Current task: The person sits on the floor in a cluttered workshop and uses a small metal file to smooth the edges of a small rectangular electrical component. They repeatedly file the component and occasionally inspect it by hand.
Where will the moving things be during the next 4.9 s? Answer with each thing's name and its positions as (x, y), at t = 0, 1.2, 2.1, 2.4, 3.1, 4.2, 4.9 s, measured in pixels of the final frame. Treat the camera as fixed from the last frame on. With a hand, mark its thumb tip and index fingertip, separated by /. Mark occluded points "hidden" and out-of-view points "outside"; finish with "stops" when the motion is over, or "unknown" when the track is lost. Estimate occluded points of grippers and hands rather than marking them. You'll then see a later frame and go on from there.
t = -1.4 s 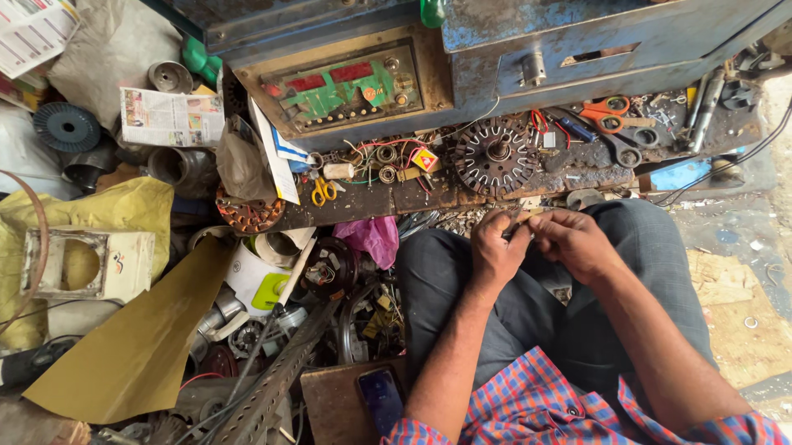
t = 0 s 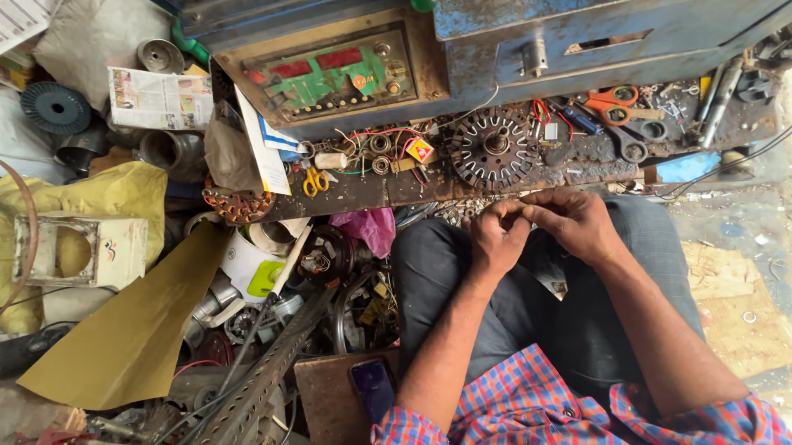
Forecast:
small rectangular electrical component: (514, 216) (534, 208) (529, 210) (526, 206) (525, 207) (530, 191) (525, 202)
left hand: (526, 213)/(523, 209) (531, 212)/(542, 222) (528, 209)/(536, 215) (526, 208)/(530, 208) (522, 213)/(526, 202) (536, 201)/(540, 195) (534, 207)/(538, 201)
right hand: (533, 213)/(530, 203) (546, 197)/(536, 201) (538, 202)/(534, 204) (537, 205)/(532, 201) (532, 213)/(524, 207) (699, 131)/(752, 112) (701, 120)/(746, 101)

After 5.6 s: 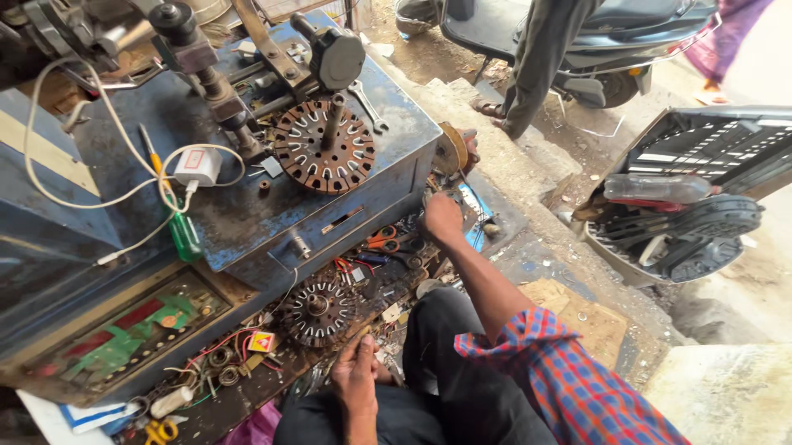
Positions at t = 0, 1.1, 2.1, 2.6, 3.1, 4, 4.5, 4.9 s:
small rectangular electrical component: (459, 257) (366, 349) (362, 340) (360, 343) (364, 339) (383, 334) stops
silver metal tube: hidden (435, 232) hidden hidden hidden (474, 278) stops
dark metal tool with thin shaft: hidden (438, 252) (390, 239) (416, 223) stops
left hand: (368, 341)/(369, 332) (374, 341)/(374, 334) (369, 343)/(370, 336) (369, 344)/(369, 335) (372, 341)/(372, 333) (383, 337)/(380, 329) stops
right hand: (428, 213)/(436, 208) (421, 244)/(423, 243) (384, 238)/(378, 238) (437, 214)/(438, 195) (427, 213)/(426, 206) (390, 331)/(387, 337) (389, 332)/(388, 339) (388, 323)/(386, 326)

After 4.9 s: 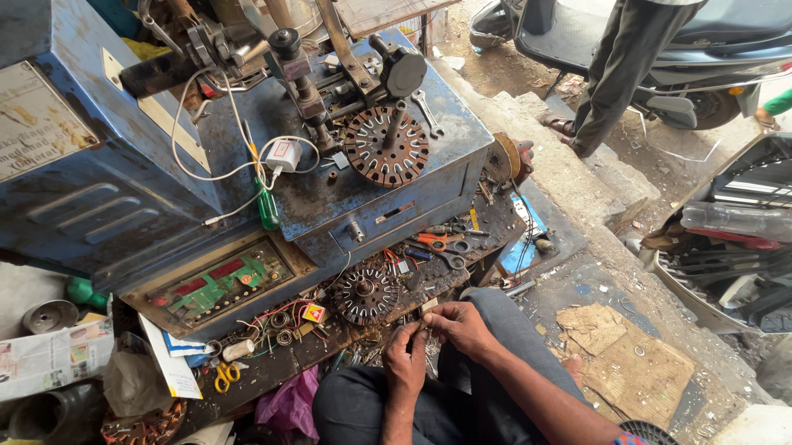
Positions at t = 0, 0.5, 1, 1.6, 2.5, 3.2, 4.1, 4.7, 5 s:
small rectangular electrical component: (422, 321) (421, 323) (420, 323) (421, 324) (414, 340) (416, 331) stops
left hand: (424, 331)/(420, 324) (422, 330)/(421, 323) (421, 328)/(421, 323) (422, 329)/(416, 322) (413, 346)/(410, 342) (414, 341)/(411, 337) (417, 341)/(416, 340) (413, 333)/(413, 335) (414, 332)/(416, 335)
right hand: (427, 318)/(424, 321) (426, 317)/(425, 320) (426, 315)/(426, 320) (426, 315)/(428, 320) (425, 330)/(429, 334) (424, 323)/(426, 325) (425, 326)/(422, 326) (462, 276)/(458, 277) (484, 220)/(481, 216)

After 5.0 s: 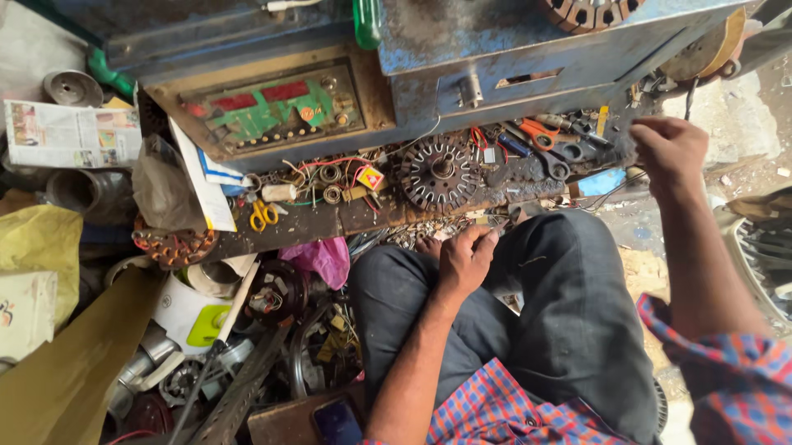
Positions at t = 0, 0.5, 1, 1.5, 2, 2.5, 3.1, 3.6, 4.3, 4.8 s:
small rectangular electrical component: (494, 232) (491, 231) (489, 234) (497, 230) (495, 231) (494, 232) (489, 224) (499, 241) (471, 230) (473, 231)
right hand: (637, 130)/(636, 122) (634, 122)/(638, 123) (582, 116)/(584, 110) (662, 126)/(662, 120) (623, 116)/(622, 113) (585, 113)/(582, 109) (514, 227)/(510, 210) (505, 246)/(491, 210) (625, 125)/(631, 107) (638, 86)/(645, 76)

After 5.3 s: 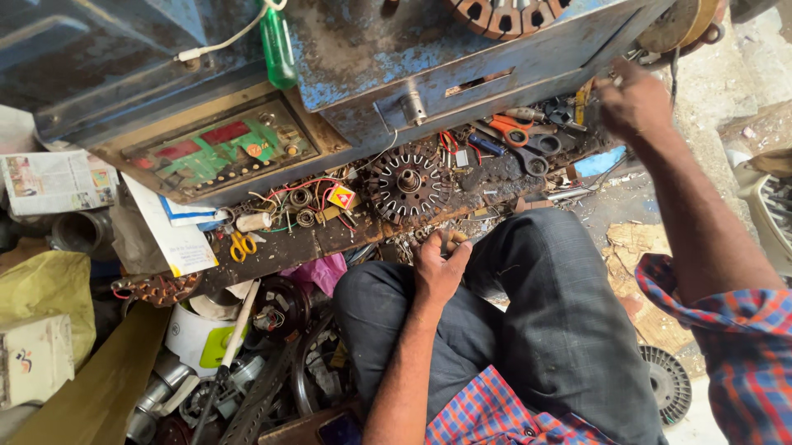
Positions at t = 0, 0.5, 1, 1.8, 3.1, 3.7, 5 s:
small rectangular electrical component: (453, 240) (454, 238) (454, 239) (456, 243) (456, 245) (459, 243) (468, 232)
left hand: (468, 243)/(462, 245) (468, 244)/(463, 245) (468, 244)/(464, 244) (471, 248)/(466, 245) (472, 248)/(467, 244) (473, 247)/(468, 246) (482, 236)/(477, 232)
right hand: (606, 80)/(615, 66) (632, 79)/(622, 62) (636, 85)/(651, 61) (646, 84)/(653, 50) (620, 91)/(611, 83) (601, 71)/(592, 51) outside

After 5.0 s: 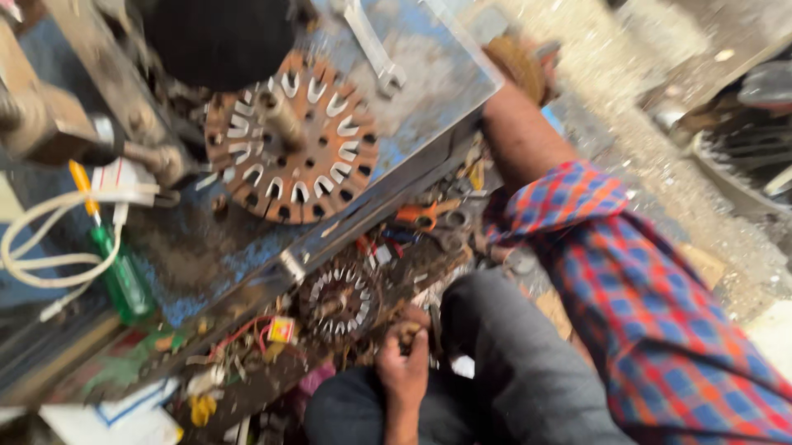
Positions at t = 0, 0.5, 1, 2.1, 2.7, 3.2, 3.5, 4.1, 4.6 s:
small rectangular electrical component: (407, 334) (405, 360) (406, 350) (390, 357) (389, 356) (403, 355) (404, 353) (403, 362) (409, 358)
left hand: (422, 333)/(416, 331) (421, 356)/(416, 353) (424, 350)/(419, 350) (407, 357)/(404, 355) (405, 355)/(397, 351) (397, 372)/(410, 368) (400, 371)/(407, 361) (396, 378)/(406, 370) (408, 379)/(396, 361)

